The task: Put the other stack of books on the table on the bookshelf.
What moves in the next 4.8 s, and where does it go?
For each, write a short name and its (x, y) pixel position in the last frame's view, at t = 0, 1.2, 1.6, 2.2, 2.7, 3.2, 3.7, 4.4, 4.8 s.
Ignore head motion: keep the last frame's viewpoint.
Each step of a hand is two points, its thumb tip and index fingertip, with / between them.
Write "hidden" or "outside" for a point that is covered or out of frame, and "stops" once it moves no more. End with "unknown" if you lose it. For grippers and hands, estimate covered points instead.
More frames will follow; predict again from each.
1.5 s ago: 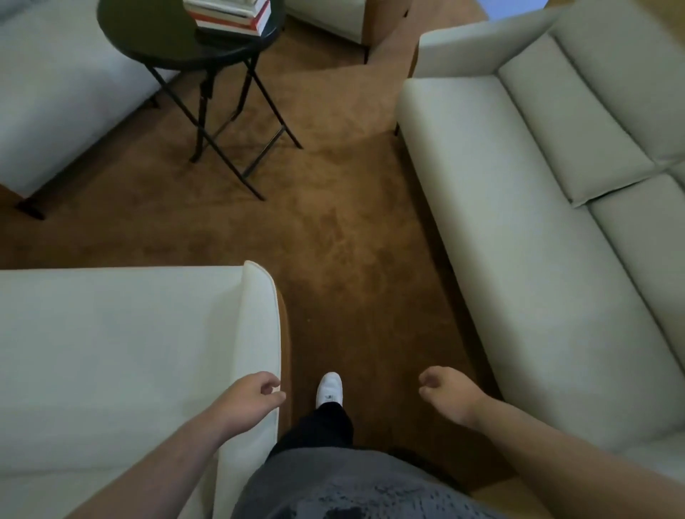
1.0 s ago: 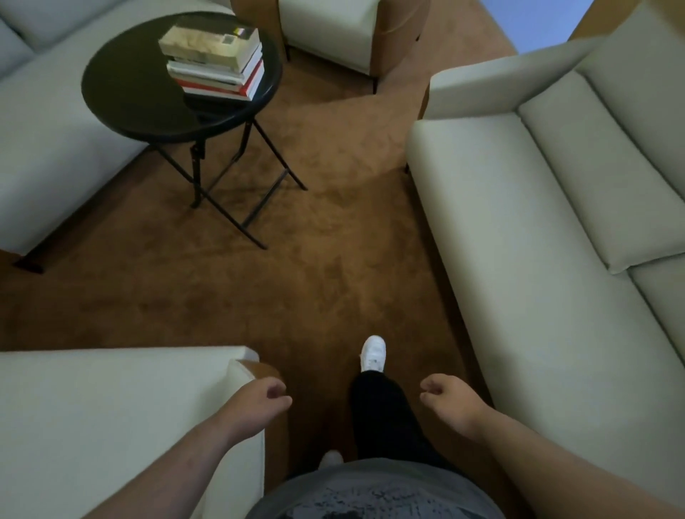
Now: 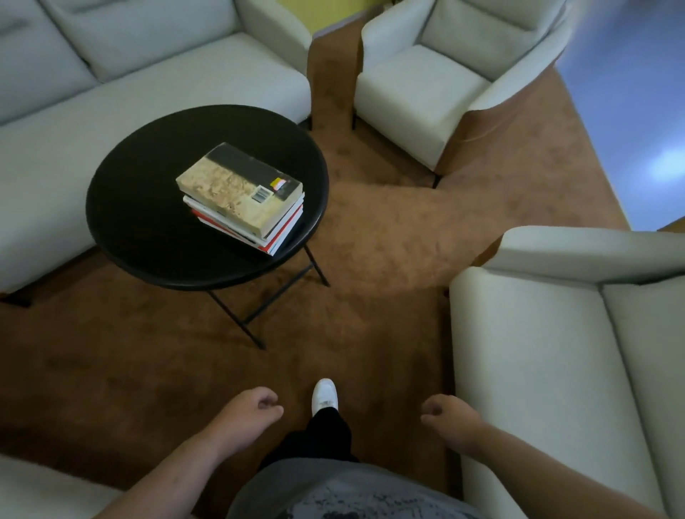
stack of books: (242, 197) (242, 197) (251, 203) (268, 209) (288, 218) (298, 225) (301, 221) (288, 375) outside
tan and black book: (240, 188) (240, 188) (248, 193) (266, 200) (288, 210) (298, 216) (302, 211) (291, 373) outside
left hand: (282, 405)/(280, 395) (219, 208)/(229, 217) (230, 188)/(230, 205) (253, 210)/(257, 213) (276, 206)/(280, 235) (279, 219)/(282, 237) (280, 217)/(286, 224) (296, 390)/(270, 407) outside
right hand: (423, 415)/(420, 407) (307, 162)/(316, 179) (248, 169)/(261, 187) (275, 182)/(277, 190) (295, 185)/(297, 206) (295, 181)/(299, 202) (302, 186)/(294, 197) (277, 347)/(258, 357) outside

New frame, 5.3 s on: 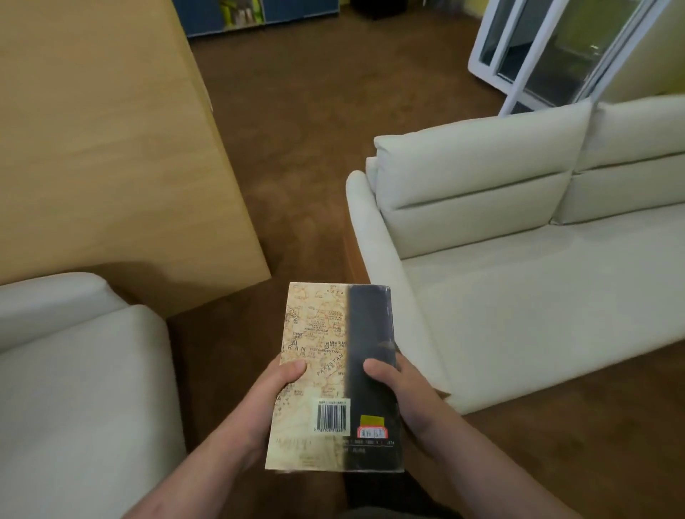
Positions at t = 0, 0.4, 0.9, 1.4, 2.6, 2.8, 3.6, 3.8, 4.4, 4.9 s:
stack of books: (337, 376) (319, 256) (281, 149) (324, 97) (283, 25) (271, 17) (190, 13) (160, 4) (87, 6) (69, 24)
tan and black book: (337, 376) (319, 256) (281, 149) (324, 97) (283, 25) (271, 17) (190, 13) (160, 4) (87, 6) (68, 24)
left hand: (315, 369)/(316, 357) (293, 257)/(299, 255) (266, 140)/(272, 160) (312, 82)/(316, 100) (273, 13)/(275, 34) (249, 10)/(266, 25) (170, 13)/(183, 21) (140, 1)/(143, 7) (86, 12)/(73, 15) (85, 34)/(71, 36)
right hand: (360, 365)/(354, 352) (335, 232)/(333, 239) (292, 131)/(293, 143) (336, 93)/(337, 97) (289, 16)/(291, 28) (276, 5)/(278, 16) (190, 0)/(188, 15) outside/(159, 13) outside/(81, 19) (54, 4)/(62, 33)

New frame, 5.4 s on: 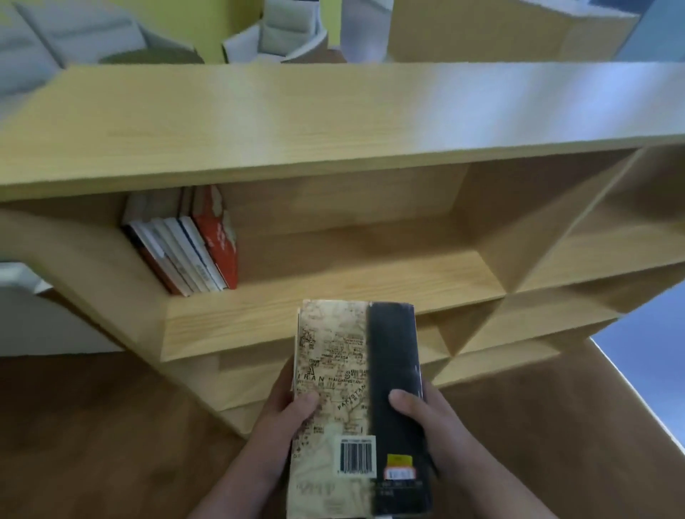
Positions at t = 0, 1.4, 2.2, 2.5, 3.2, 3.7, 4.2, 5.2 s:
stack of books: (359, 407) (285, 270) (268, 273) (265, 265) (257, 258) (255, 256) (257, 256) hidden
tan and black book: (359, 407) (302, 262) (289, 269) (285, 263) (276, 248) (277, 245) (277, 244) (285, 252)
gray and red cityscape book: hidden (260, 257) (269, 275) (266, 269) (259, 258) stops
dark book with twig-patterned cover: hidden (249, 259) (244, 262) (244, 267) (242, 267) (242, 266) (243, 267) (237, 249)
blue paperback book: hidden hidden (225, 263) (221, 260) (210, 244) (212, 239) (214, 243) (216, 245)
left hand: (329, 405)/(321, 364) (306, 278)/(245, 255) (267, 274)/(239, 248) (262, 274)/(235, 252) (266, 284)/(253, 254) (234, 262)/(221, 247) (255, 279)/(246, 260) (265, 270)/(249, 243)
right hand: (380, 412)/(375, 376) (310, 249)/(313, 234) (284, 287)/(273, 257) (273, 288)/(263, 256) (261, 278)/(268, 221) (261, 273)/(269, 221) (262, 272)/(271, 219) (276, 266)/(278, 239)

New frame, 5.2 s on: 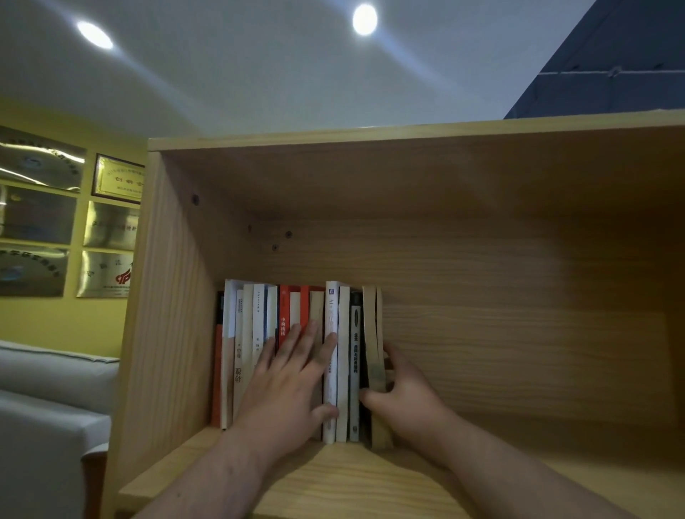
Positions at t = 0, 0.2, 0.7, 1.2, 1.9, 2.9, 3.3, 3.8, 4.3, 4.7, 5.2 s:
tan and black book: (375, 366) (387, 362) (415, 368) (368, 368) (360, 362) stops
gray and red cityscape book: (344, 364) (344, 364) (344, 364) (344, 364) (341, 364) (330, 373) (316, 388) (443, 347) (401, 353) (374, 368) (374, 363)
dark book with twig-patterned cover: (317, 321) (317, 321) (317, 321) (317, 321) (317, 321) (317, 321) (317, 321) (317, 321) (317, 321) (317, 321) (316, 374)
left hand: (342, 398)/(332, 323) (342, 400)/(339, 332) (341, 399)/(340, 333) (342, 397)/(337, 331) (357, 315)/(343, 266) (340, 357)/(337, 348) (275, 359)/(287, 347) (342, 355)/(346, 343) (351, 377)/(332, 342) (340, 378)/(340, 347) (332, 321)/(320, 270)
right hand: (358, 390)/(369, 340) (379, 389)/(379, 345) (455, 384)/(433, 366) (370, 362)/(372, 361) (347, 396)/(365, 339) (350, 396)/(361, 342) (371, 356)/(362, 374) (457, 354)/(464, 351) (405, 373)/(396, 362) (365, 389)/(366, 343) (363, 385)/(367, 347)

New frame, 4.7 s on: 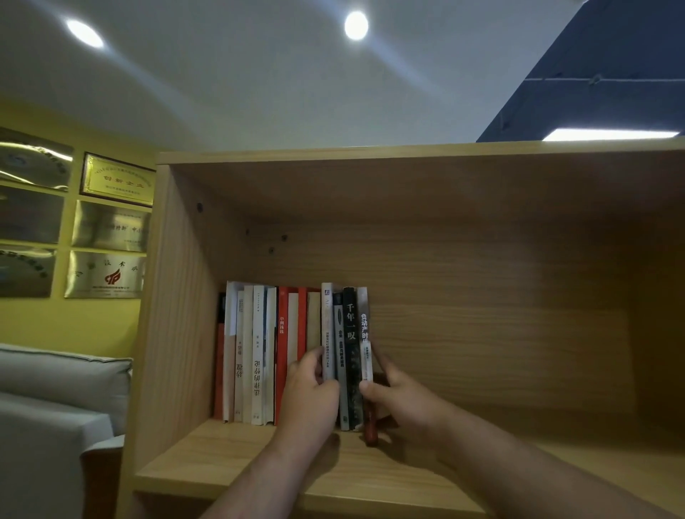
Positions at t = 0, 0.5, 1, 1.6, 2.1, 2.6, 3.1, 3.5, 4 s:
gray and red cityscape book: (366, 363) (353, 357) stops
dark book with twig-patterned cover: (314, 326) (313, 368) (311, 368) (286, 372) (314, 379) (370, 384) (439, 295) (394, 351) (367, 366)
left hand: (335, 372)/(334, 343) (327, 320)/(316, 272) (319, 303)/(317, 287) (267, 348)/(277, 351) (274, 342)/(295, 355) (349, 388)/(331, 322) (362, 412)/(375, 360) (349, 397)/(366, 345) (328, 377)/(324, 320)
right hand: (358, 381)/(358, 340) (355, 378)/(360, 343) (360, 378)/(361, 342) (363, 372)/(365, 342) (375, 385)/(361, 339) (412, 389)/(402, 353) (436, 309)/(445, 307) (391, 348)/(389, 354) (353, 380)/(364, 346)

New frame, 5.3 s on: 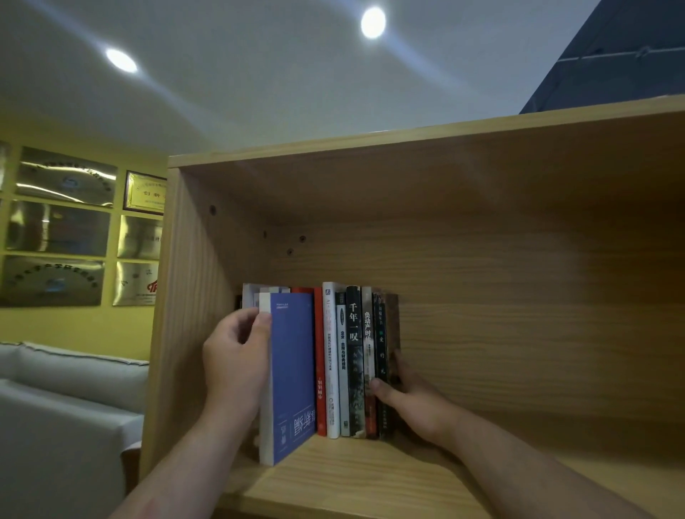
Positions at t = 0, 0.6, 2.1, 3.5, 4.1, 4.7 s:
blue paperback book: (288, 375) (280, 395) (386, 366) (398, 370) stops
white and dark blue book: (278, 338) (278, 338) (278, 338) (283, 363) (282, 382) (446, 352)
left hand: (273, 313)/(271, 308) (246, 361)/(260, 359) (349, 383)/(346, 325) (285, 301)/(281, 280) (218, 296)/(213, 269) (343, 360)/(348, 331)
right hand: (363, 376)/(381, 340) (369, 373)/(366, 311) (381, 377)/(390, 328) (374, 395)/(395, 331) (383, 360)/(391, 301) (493, 350)/(474, 325)

